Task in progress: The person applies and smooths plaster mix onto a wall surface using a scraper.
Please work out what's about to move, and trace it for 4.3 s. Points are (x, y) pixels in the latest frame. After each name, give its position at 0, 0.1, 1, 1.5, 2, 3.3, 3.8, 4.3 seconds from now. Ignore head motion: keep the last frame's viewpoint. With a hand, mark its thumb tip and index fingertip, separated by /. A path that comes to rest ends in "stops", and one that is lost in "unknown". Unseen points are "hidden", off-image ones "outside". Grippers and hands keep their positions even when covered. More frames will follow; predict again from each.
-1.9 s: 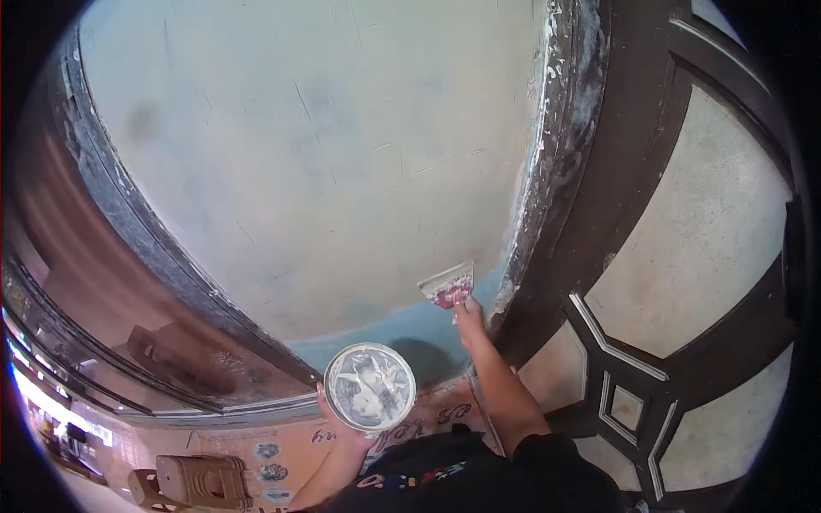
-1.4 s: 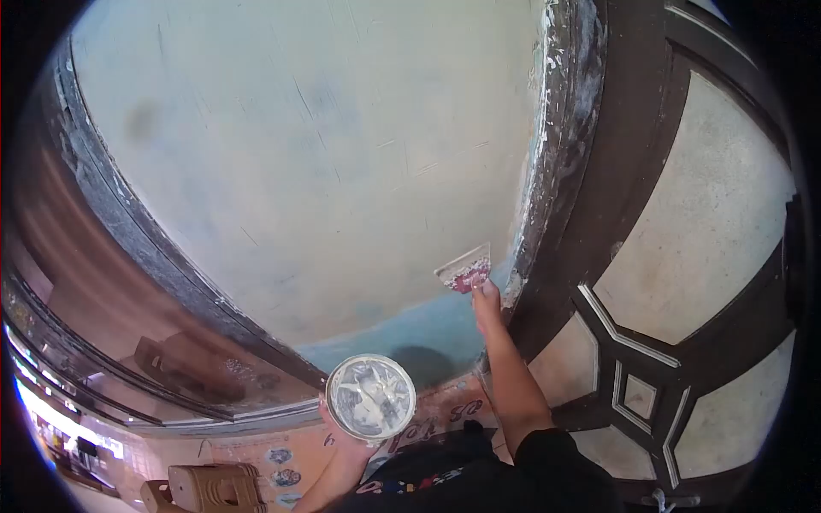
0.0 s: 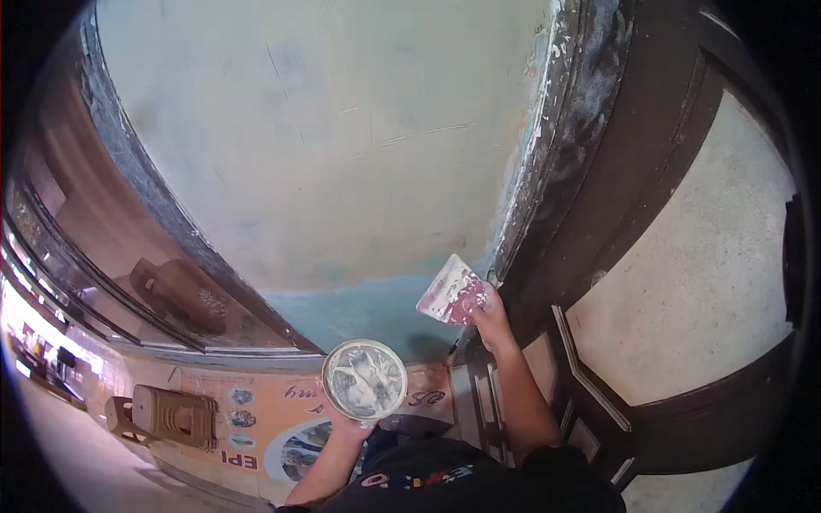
red plaster scraper: (455, 294) (453, 292) (452, 292) (449, 314) (429, 315) (290, 317) (354, 326) (362, 289)
round container of plaster mix: (364, 380) (365, 383) (363, 389) (373, 396) (338, 346) (299, 335) (298, 345) (294, 366)
left hand: (318, 378)/(353, 357) (319, 381)/(353, 360) (314, 393)/(351, 368) (320, 398)/(357, 372) (286, 363)/(321, 327) (259, 332)/(289, 309) (260, 350)/(288, 325) (257, 372)/(283, 346)
right hand: (466, 299)/(469, 283) (463, 297)/(465, 287) (463, 291)/(462, 287) (458, 315)/(458, 311) (449, 306)/(442, 292) (302, 325)/(306, 316) (365, 334)/(373, 329) (370, 298)/(369, 298)

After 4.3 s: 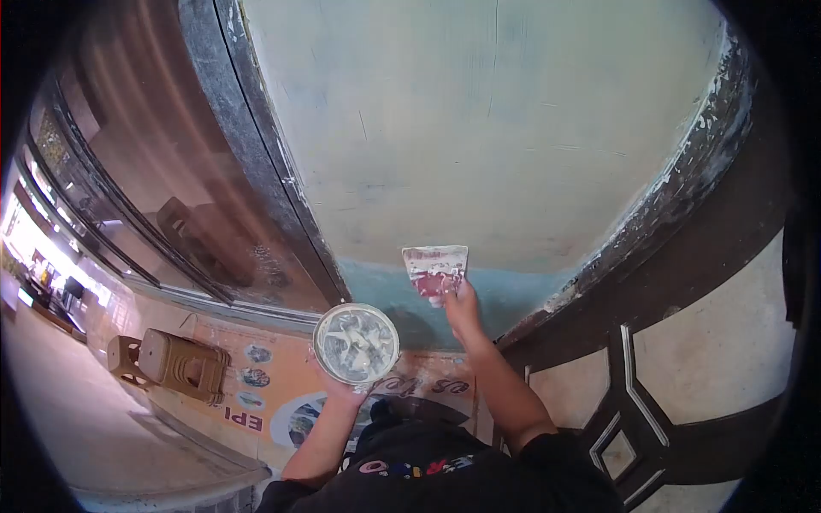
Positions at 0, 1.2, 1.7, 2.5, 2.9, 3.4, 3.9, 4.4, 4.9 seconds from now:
red plaster scraper: (436, 272) (414, 305) (382, 300) (387, 294) (415, 306) (441, 303) (444, 306) (397, 304) (381, 244)
round container of plaster mix: (355, 344) (334, 333) (311, 343) (322, 318) (351, 317) (383, 317) (408, 337) (354, 353) (303, 343)
left hand: (309, 345)/(345, 319) (292, 318)/(330, 308) (270, 332)/(306, 318) (283, 308)/(319, 296) (309, 306)/(348, 293) (338, 310)/(374, 291) (363, 336)/(399, 311) (308, 354)/(342, 328) (262, 334)/(296, 318)
right hand: (444, 283)/(440, 282) (425, 311)/(423, 311) (391, 306)/(389, 307) (399, 304)/(405, 296) (431, 317)/(430, 311) (451, 312)/(438, 294) (461, 309)/(455, 274) (412, 309)/(411, 292) (389, 255)/(388, 249)

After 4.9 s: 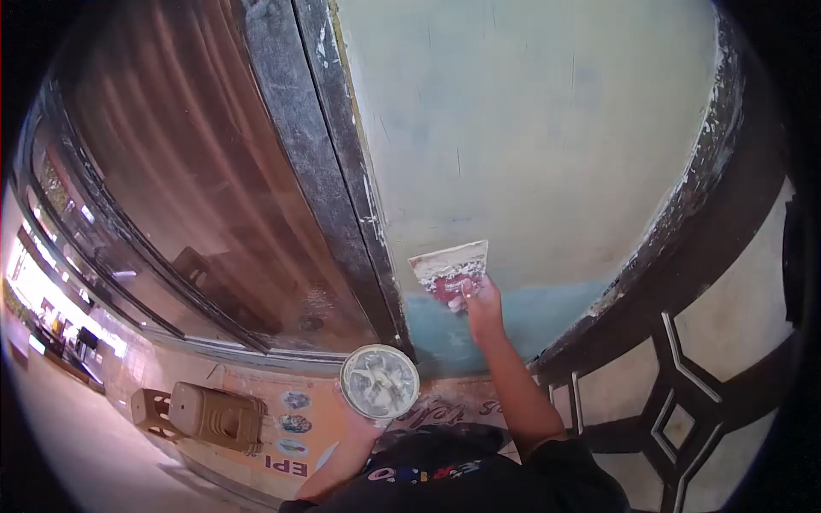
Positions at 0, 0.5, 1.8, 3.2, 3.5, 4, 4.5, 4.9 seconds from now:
red plaster scraper: (453, 273) (448, 283) (427, 296) (438, 316) (424, 328) (457, 326) (463, 331) (432, 328)
round container of plaster mix: (380, 382) (363, 376) (354, 383) (368, 373) (388, 353) (431, 350) (431, 356) (402, 346)
left hand: (334, 379)/(369, 358) (320, 368)/(355, 353) (312, 373)/(347, 360) (324, 364)/(358, 349) (343, 352)/(381, 329) (383, 352)/(419, 325) (382, 363)/(415, 336) (353, 358)/(385, 329)
right hand: (463, 283)/(458, 278) (457, 288)/(453, 288) (441, 306)/(439, 304) (456, 320)/(458, 321) (446, 329)/(439, 315) (482, 319)/(469, 301) (488, 328)/(479, 316) (454, 325)/(454, 309)

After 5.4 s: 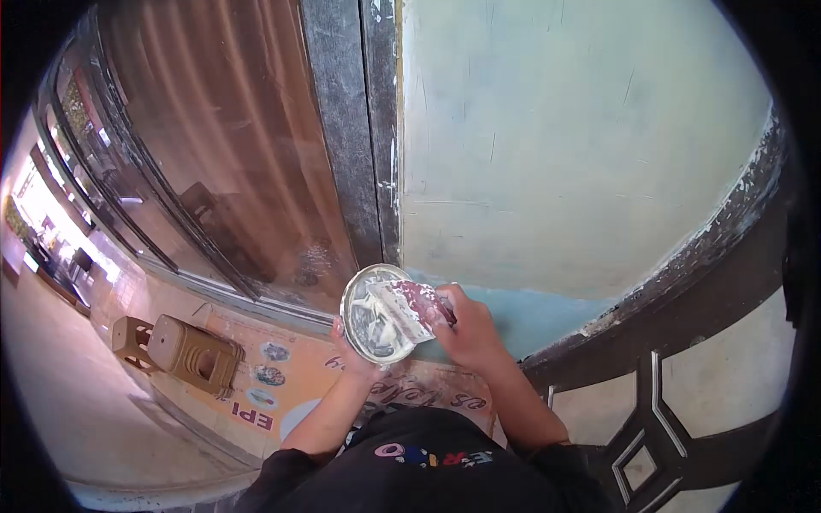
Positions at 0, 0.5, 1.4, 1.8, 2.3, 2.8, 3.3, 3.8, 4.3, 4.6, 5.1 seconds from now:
red plaster scraper: (413, 309) (405, 319) (431, 279) (431, 292) (430, 278) (422, 280) (426, 302) (427, 309) (437, 325) (439, 285) (471, 311)
round container of plaster mix: (381, 313) (390, 319) (344, 324) (336, 331) (338, 328) (334, 334) (335, 336) (334, 338) (340, 336) (348, 344) (381, 359)
left hand: (331, 315)/(372, 291) (337, 319)/(378, 296) (297, 329)/(328, 304) (293, 328)/(326, 309) (296, 316)/(333, 306) (293, 322)/(329, 314) (296, 323)/(332, 315) (292, 326)/(328, 316) (296, 323)/(336, 314) (306, 328)/(344, 320) (336, 344)/(376, 334)
right hand: (433, 316)/(437, 296) (425, 324)/(427, 304) (436, 293)/(433, 293) (435, 301)/(434, 305) (434, 290)/(435, 291) (430, 289)/(430, 291) (436, 313)/(433, 313) (432, 314)/(430, 316) (442, 328)/(443, 335) (445, 299)/(441, 302) (476, 322)/(477, 324)

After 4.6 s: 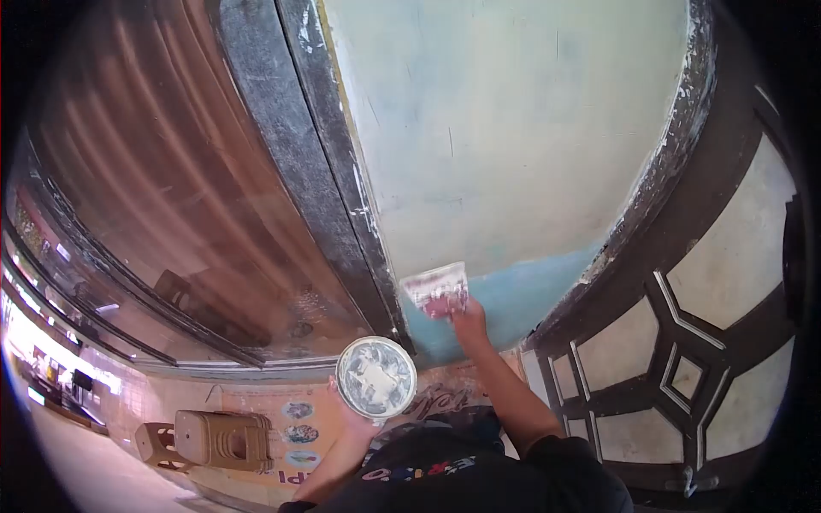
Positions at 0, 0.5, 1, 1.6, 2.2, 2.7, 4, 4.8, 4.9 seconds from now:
red plaster scraper: (437, 290) (476, 302) (488, 304) (489, 311) (484, 321) (483, 271) (482, 304) (478, 309) (482, 312)
round container of plaster mix: (376, 377) (413, 379) (466, 372) (479, 373) (444, 360) (424, 309) (422, 345) (411, 402) (416, 402)
left hand: (329, 377)/(362, 356) (365, 381)/(399, 357) (422, 377)/(454, 351) (439, 384)/(463, 355) (403, 371)/(428, 343) (376, 319)/(406, 290) (381, 359)/(402, 330) (368, 407)/(398, 383) (371, 405)/(401, 381)
right hand: (448, 300)/(445, 304) (485, 310)/(485, 312) (500, 311)/(499, 312) (503, 318)/(501, 314) (497, 326)/(496, 322) (501, 269)/(492, 264) (489, 315)/(484, 308) (487, 312)/(489, 309) (494, 316)/(491, 312)

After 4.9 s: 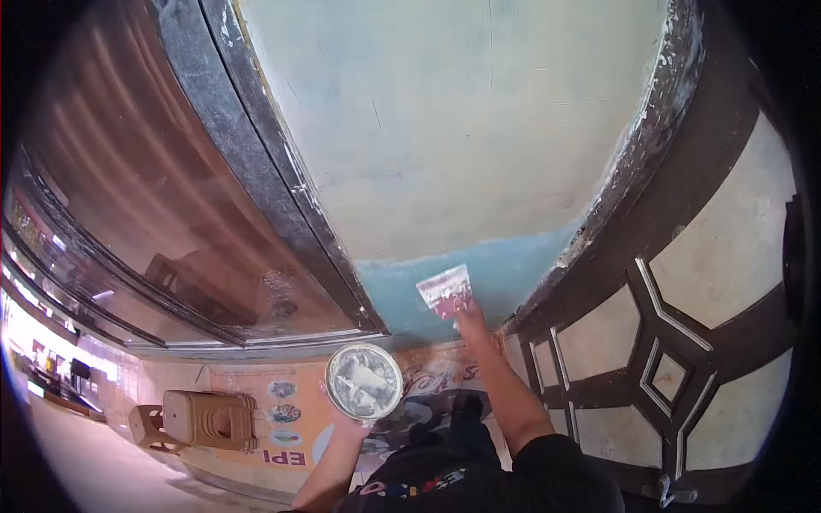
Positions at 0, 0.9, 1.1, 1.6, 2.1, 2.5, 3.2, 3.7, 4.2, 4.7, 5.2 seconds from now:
red plaster scraper: (446, 292) (486, 290) (518, 255) (523, 292) (522, 262) (517, 267) (539, 234) (537, 231) (546, 230) (542, 238) (530, 288)
round container of plaster mix: (364, 381) (412, 359) (427, 350) (469, 320) (476, 281) (492, 279) (463, 298) (474, 310) (486, 317) (474, 316) (472, 316)
left hand: (319, 381)/(351, 359) (365, 356)/(400, 338) (382, 349)/(416, 331) (429, 317)/(458, 301) (435, 285)/(461, 264) (450, 275)/(479, 258) (421, 299)/(446, 279) (434, 312)/(462, 294) (446, 313)/(474, 296) (435, 312)/(463, 291) (431, 314)/(458, 294)
right hand: (457, 297)/(457, 292) (492, 297)/(489, 294) (527, 264)/(522, 262) (534, 300)/(531, 295) (539, 257)/(525, 252) (526, 253)/(522, 244) (550, 240)/(544, 241) (547, 242)/(545, 240) (560, 237)/(553, 235) (556, 248)/(549, 246) (543, 294)/(538, 291)

